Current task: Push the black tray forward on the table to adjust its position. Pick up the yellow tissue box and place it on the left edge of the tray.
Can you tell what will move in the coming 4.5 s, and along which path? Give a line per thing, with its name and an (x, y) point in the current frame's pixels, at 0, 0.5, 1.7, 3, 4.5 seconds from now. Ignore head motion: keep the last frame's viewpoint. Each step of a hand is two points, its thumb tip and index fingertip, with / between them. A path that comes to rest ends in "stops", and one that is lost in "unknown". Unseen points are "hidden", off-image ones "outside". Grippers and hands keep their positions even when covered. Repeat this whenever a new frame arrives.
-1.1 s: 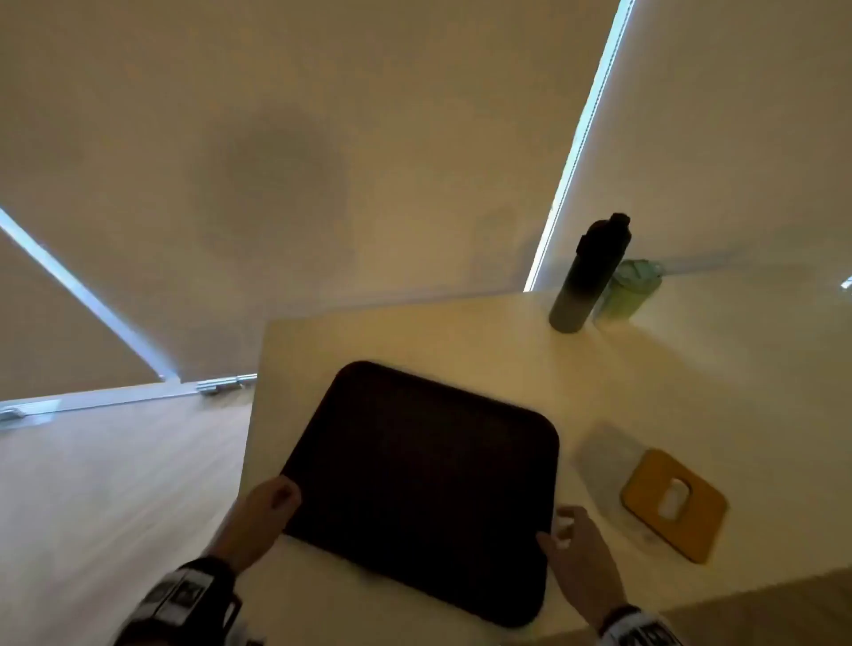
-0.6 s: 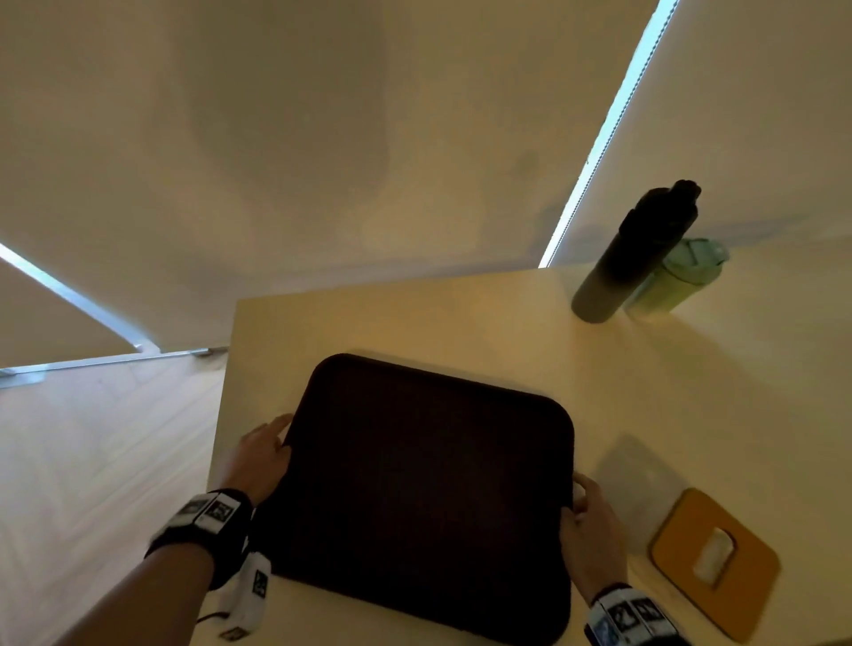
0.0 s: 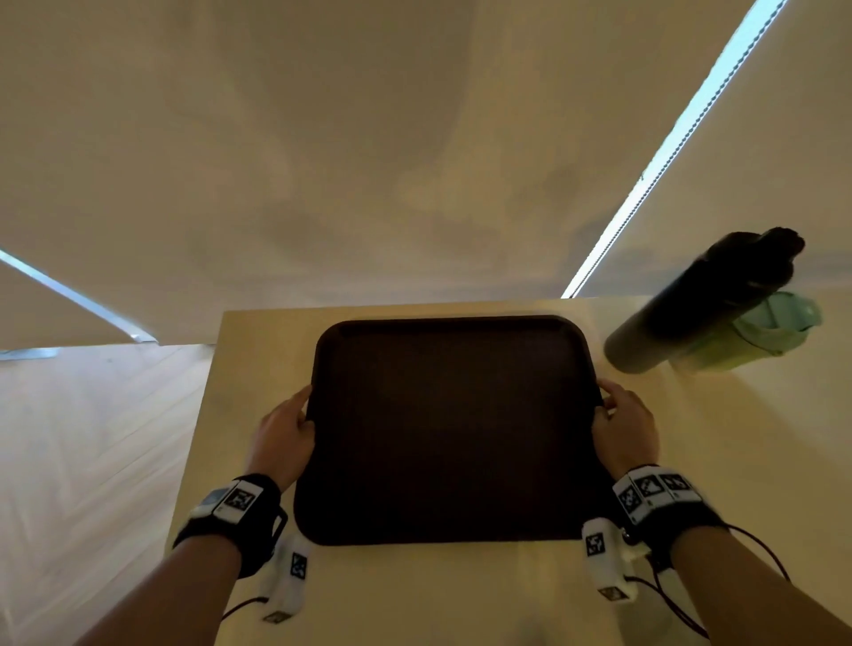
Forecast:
black tray: (453, 424) (454, 399) (446, 396) stops
yellow tissue box: outside outside outside (290, 381) (225, 320)
left hand: (306, 421)/(312, 381) (311, 400)/(315, 363) (603, 584)/(609, 564) (249, 369)/(262, 352) (188, 324)/(194, 323)
right hand: (600, 409)/(595, 380) (594, 386)/(588, 358) outside (331, 373)/(347, 359) (270, 324)/(275, 308)

